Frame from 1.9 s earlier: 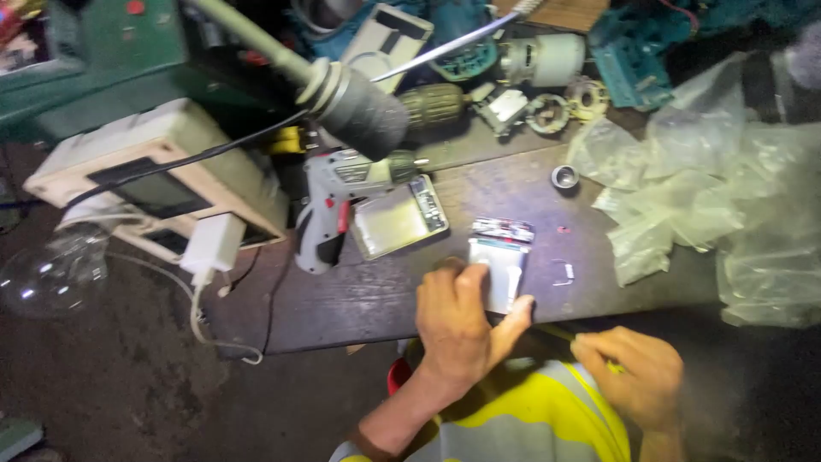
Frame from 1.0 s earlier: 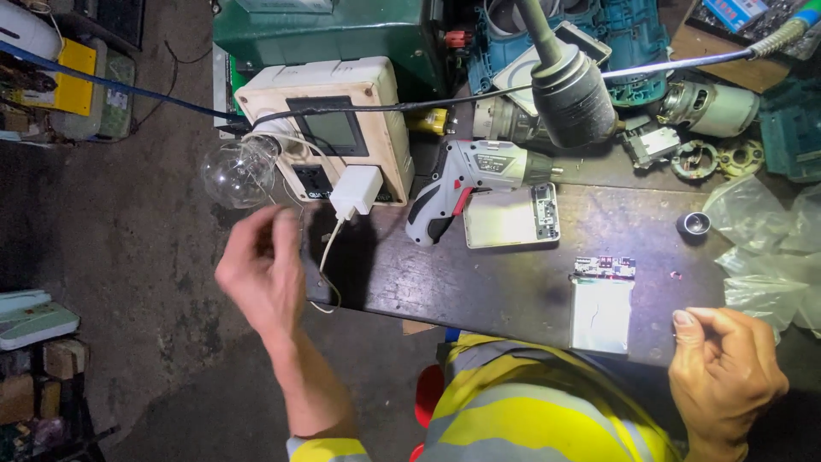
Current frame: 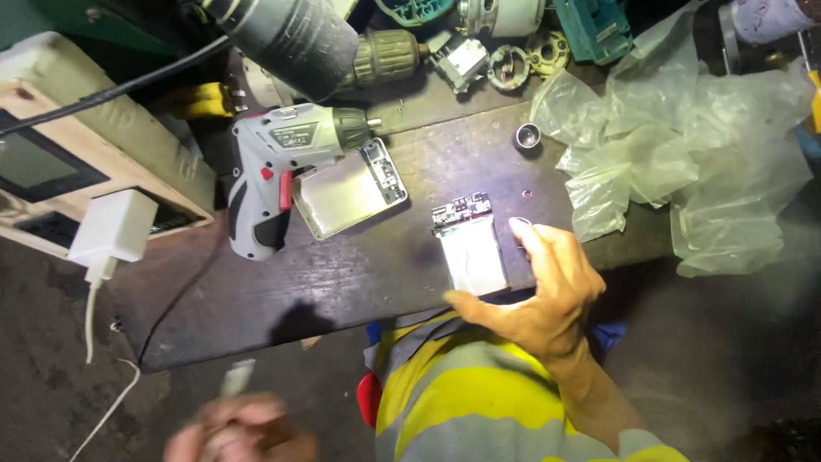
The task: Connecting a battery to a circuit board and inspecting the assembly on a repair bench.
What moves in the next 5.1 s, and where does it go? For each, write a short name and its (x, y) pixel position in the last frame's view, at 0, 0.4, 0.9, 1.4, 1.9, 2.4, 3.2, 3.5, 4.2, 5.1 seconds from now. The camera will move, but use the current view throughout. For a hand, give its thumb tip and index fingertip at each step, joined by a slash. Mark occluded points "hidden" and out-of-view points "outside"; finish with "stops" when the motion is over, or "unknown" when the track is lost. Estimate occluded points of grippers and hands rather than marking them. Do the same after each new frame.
silver battery with circuit board: (472, 250) (479, 250) (486, 257) (496, 254) stops
white USB cable: (245, 375) (320, 407) (302, 383) (57, 447) outside (47, 313) (27, 317) (9, 314) outside outside
small component with wire leads: (520, 222) (514, 235) (508, 250) (528, 235) (548, 221) (566, 208) (552, 212) (547, 215) hidden hidden
right hand: (460, 281)/(517, 224) (477, 278)/(505, 231) (499, 286)/(512, 244) (555, 232)/(566, 204) (562, 223)/(560, 204) (569, 219)/(569, 202) (555, 218)/(557, 201) (552, 216)/(553, 200) (493, 275)/(519, 209) (217, 198)/(197, 171)

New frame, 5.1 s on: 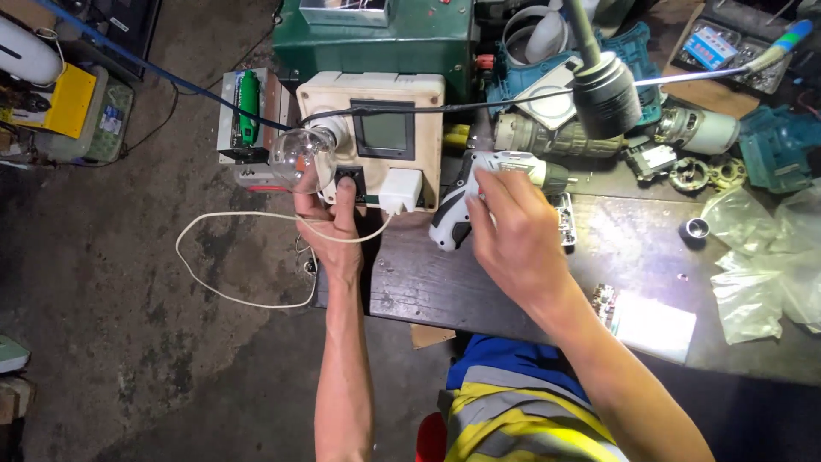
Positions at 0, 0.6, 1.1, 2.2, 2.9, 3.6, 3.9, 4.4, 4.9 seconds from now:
white USB cable: (180, 250) (190, 238) (190, 247) (481, 404) (503, 398) (497, 395) (510, 390) (499, 385) (515, 377)
small component with wire leads: hidden hidden hidden (616, 412) (626, 407) (619, 403) (621, 392) stops
left hand: (345, 181)/(318, 166) (339, 176)/(328, 169) (344, 177)/(325, 169) (606, 408)/(614, 400) (618, 409)/(623, 401) (613, 399)/(620, 402) (617, 385)/(618, 396) (602, 387)/(602, 384) (630, 402)/(628, 399)
right hand: (473, 195)/(475, 174) (439, 152)/(437, 157) (441, 149)/(443, 144) (612, 439)/(618, 423) (610, 413)/(624, 410) (614, 411)/(614, 411) (617, 401)/(614, 404) (635, 392)/(620, 391) (632, 394)/(619, 395)

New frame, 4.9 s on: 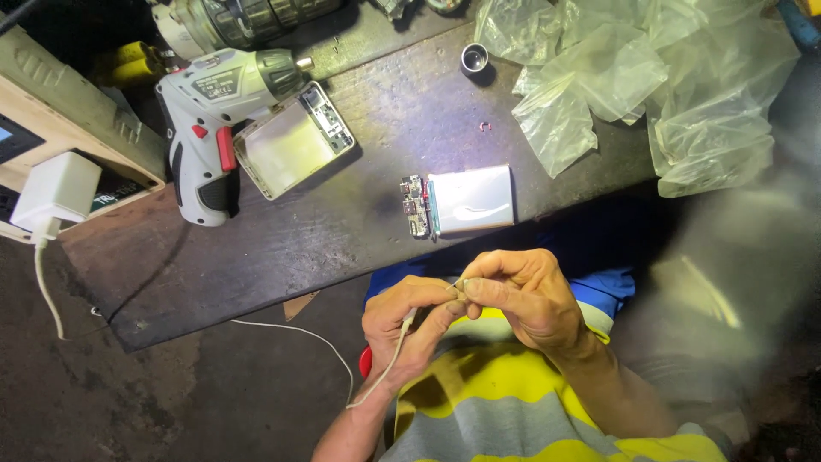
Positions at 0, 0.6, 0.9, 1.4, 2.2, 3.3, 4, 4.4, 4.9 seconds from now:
silver battery with circuit board: (460, 200) (460, 200) (460, 200) (460, 200) (460, 200) (444, 208) (442, 217) (440, 223) (439, 224)
white USB cable: (330, 345) (328, 341) (338, 322) (344, 315) (413, 274) (378, 226) stops
small component with wire leads: (458, 290) (486, 269) (454, 320) (469, 304) (454, 276) hidden hidden hidden hidden
left hand: (461, 302)/(458, 301) (397, 286)/(426, 282) (394, 319)/(430, 256) (446, 375)/(476, 320) (403, 284)/(419, 276) (362, 237)/(365, 222) (367, 235)/(365, 228) (373, 228)/(371, 224) (374, 227)/(372, 223)
right hand: (468, 288)/(461, 292) (495, 270)/(491, 273) (461, 323)/(447, 327) (471, 305)/(459, 304) (463, 276)/(451, 271) (449, 196)/(448, 187) (419, 262)/(403, 188) (418, 249)/(401, 188) (415, 247)/(401, 189)

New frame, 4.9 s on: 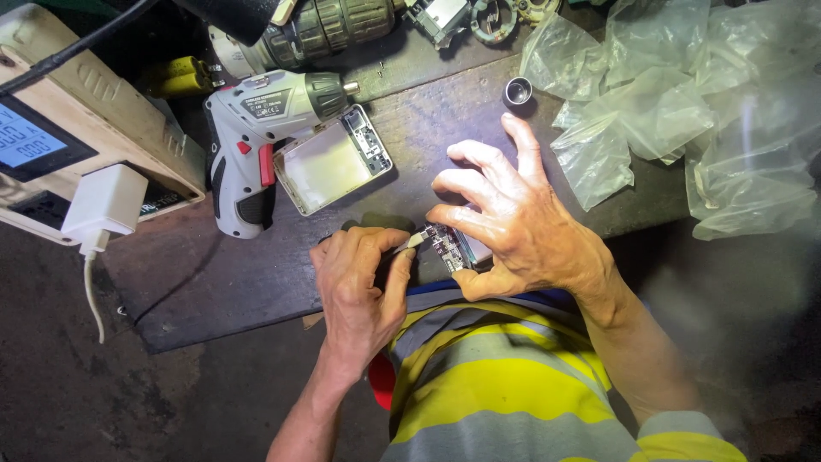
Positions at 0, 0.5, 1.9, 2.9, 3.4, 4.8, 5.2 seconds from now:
silver battery with circuit board: (467, 245) (467, 245) (494, 225) stops
white USB cable: (410, 241) (412, 241) (411, 241) (108, 324) stops
small component with wire leads: hidden hidden (474, 155) (451, 236) (447, 241) (456, 231) (455, 232)
left hand: (406, 248)/(405, 244) (408, 245)/(408, 242) (409, 265)/(393, 235) (432, 258)/(432, 245) (442, 241)/(442, 236) (458, 232)/(456, 223) (452, 223)/(451, 215)
right hand: (447, 270)/(437, 212) (444, 272)/(436, 210) (493, 148)/(489, 136) (470, 233)/(462, 232) (457, 254)/(448, 237) (462, 246)/(446, 225) (466, 234)/(451, 220)

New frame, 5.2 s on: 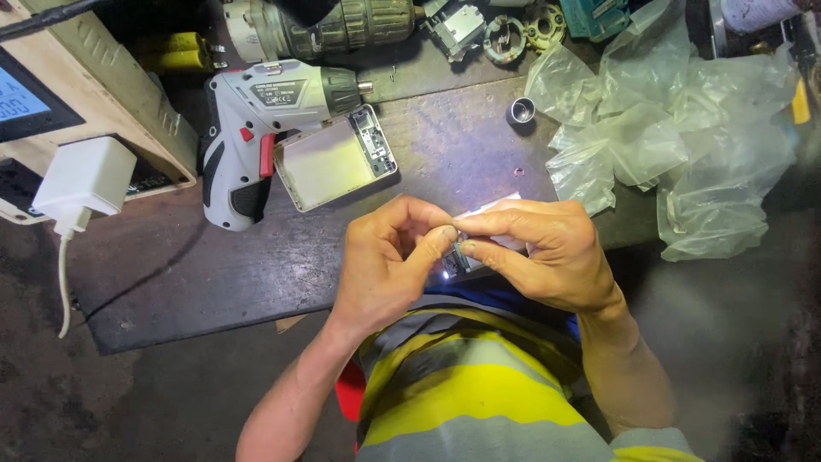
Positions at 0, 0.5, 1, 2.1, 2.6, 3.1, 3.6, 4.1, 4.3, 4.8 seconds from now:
silver battery with circuit board: (488, 232) (488, 232) (488, 232) (473, 243) (472, 243) stops
left hand: (453, 230)/(453, 222) (447, 238)/(453, 235) (435, 238)/(433, 231) (455, 274)/(424, 224) stops
right hand: (470, 241)/(458, 225) (474, 247)/(464, 229) (471, 243)/(460, 227) (456, 239)/(451, 219) stops

